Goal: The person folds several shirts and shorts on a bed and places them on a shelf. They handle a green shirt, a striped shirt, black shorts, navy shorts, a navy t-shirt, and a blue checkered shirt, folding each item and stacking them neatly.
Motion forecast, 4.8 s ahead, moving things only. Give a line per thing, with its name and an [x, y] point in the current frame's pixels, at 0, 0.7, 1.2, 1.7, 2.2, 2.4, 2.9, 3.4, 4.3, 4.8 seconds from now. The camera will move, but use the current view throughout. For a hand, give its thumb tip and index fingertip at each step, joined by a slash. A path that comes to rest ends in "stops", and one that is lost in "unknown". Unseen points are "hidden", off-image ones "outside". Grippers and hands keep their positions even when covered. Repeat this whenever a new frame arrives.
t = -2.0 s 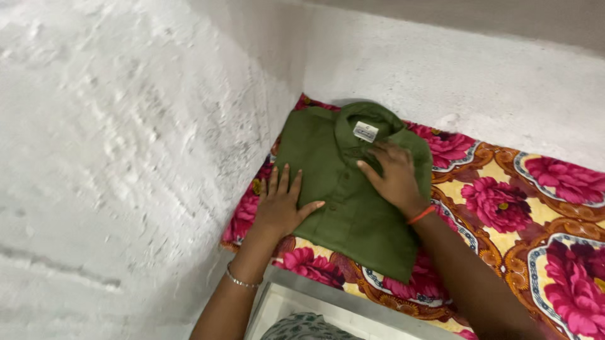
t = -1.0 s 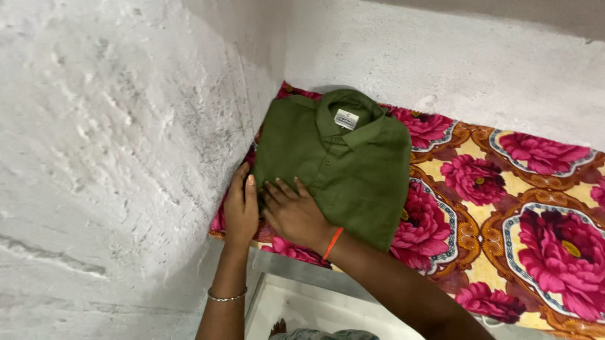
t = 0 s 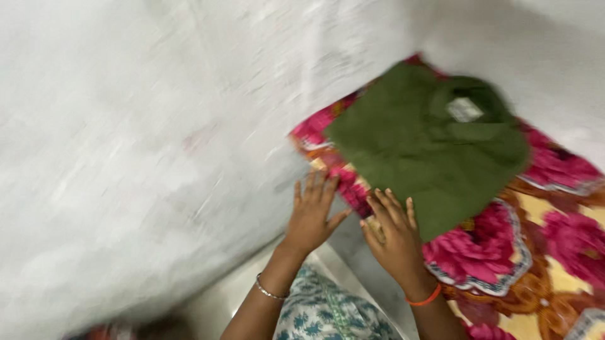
left hand: [348, 212]/[334, 175] outside outside outside outside outside outside outside outside outside
right hand: [363, 224]/[370, 197] outside outside outside outside outside outside outside outside outside

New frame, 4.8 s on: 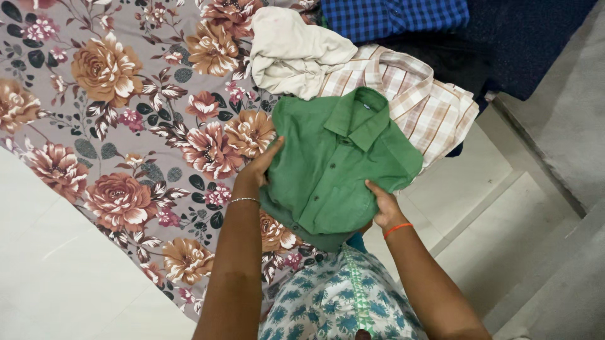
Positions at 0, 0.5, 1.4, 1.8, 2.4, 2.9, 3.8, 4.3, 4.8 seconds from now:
bright green button-up shirt: [336, 164] [338, 164] [570, 309] outside hidden hidden outside outside outside
left hand: [280, 141]/[276, 148] [298, 153]/[295, 143] [449, 242]/[446, 213] outside outside unknown
right hand: [367, 181]/[363, 179] [363, 180]/[365, 171] [589, 330]/[582, 285] outside outside unknown

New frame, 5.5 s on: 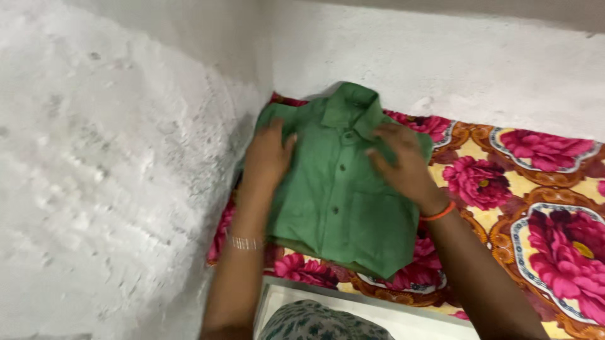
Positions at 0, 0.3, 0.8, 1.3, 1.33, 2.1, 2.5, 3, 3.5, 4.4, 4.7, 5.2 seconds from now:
bright green button-up shirt: [340, 184] [340, 184] [342, 185] [341, 194] [341, 194] [332, 206] [313, 202] [313, 202] [313, 202] [353, 198] [353, 196] [326, 192]
left hand: [294, 139]/[280, 125] [292, 213]/[278, 193] [273, 210]/[255, 183] [267, 212]/[263, 189] [269, 211]/[262, 189] [276, 173]/[268, 164] [276, 204]/[262, 182] [239, 233]/[235, 209] [253, 235]/[236, 223] [248, 234]/[245, 217] [287, 230]/[265, 207] [414, 299]/[416, 253]
right hand: [372, 154]/[377, 134] [301, 138]/[294, 126] [297, 106]/[293, 102] [296, 93]/[297, 90] [295, 98]/[297, 94] [296, 112]/[291, 111] [285, 139]/[293, 113] [247, 201]/[251, 177] [324, 260]/[321, 227] [405, 299]/[397, 285] [419, 288]/[422, 270] [417, 147]/[417, 146]

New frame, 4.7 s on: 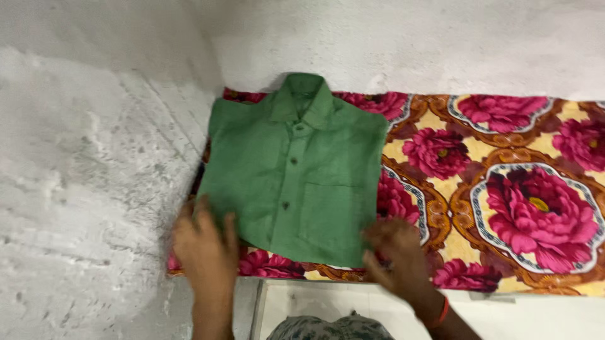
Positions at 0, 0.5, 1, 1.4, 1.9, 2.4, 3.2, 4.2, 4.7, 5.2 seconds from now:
bright green button-up shirt: [293, 175] [286, 176] [294, 186] [307, 187] [310, 187] [310, 186] [311, 184] [306, 180] stops
left hand: [232, 216]/[206, 197] [364, 262]/[361, 220] [376, 262]/[355, 206] [318, 228]/[285, 186] [280, 205]/[236, 178] [274, 204]/[235, 179] [265, 202]/[225, 185] [223, 233]/[223, 205] [285, 230]/[258, 201] [292, 273]/[246, 255]
right hand: [366, 250]/[365, 234] [366, 120]/[368, 119] [345, 120]/[348, 121] [356, 117]/[357, 116] [259, 134]/[255, 123] [249, 114]/[241, 102] [234, 121]/[236, 107] [360, 262]/[345, 234] [314, 265]/[306, 228] [335, 291]/[324, 259]

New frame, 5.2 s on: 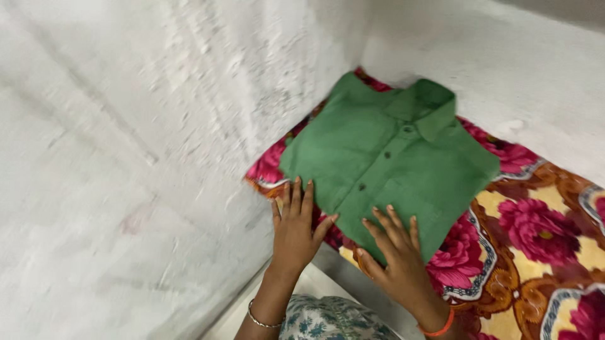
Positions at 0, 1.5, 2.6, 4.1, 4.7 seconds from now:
left hand: [335, 217]/[309, 182] outside outside outside outside
right hand: [361, 251]/[366, 221] outside outside outside outside

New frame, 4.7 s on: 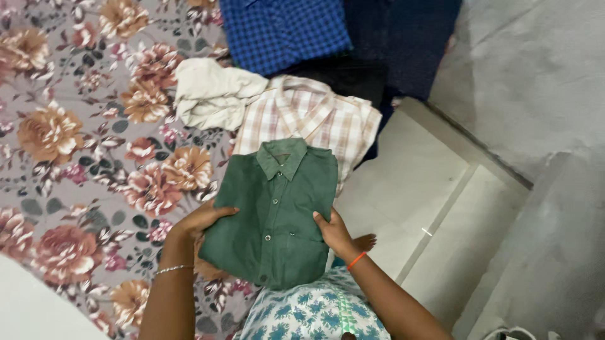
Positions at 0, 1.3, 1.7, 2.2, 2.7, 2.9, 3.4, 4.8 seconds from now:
dark green button-up shirt: [274, 212] hidden outside outside outside outside outside outside
left hand: [237, 211]/[237, 204] outside outside outside outside outside outside outside
right hand: [315, 213]/[313, 203] outside outside outside outside outside outside outside

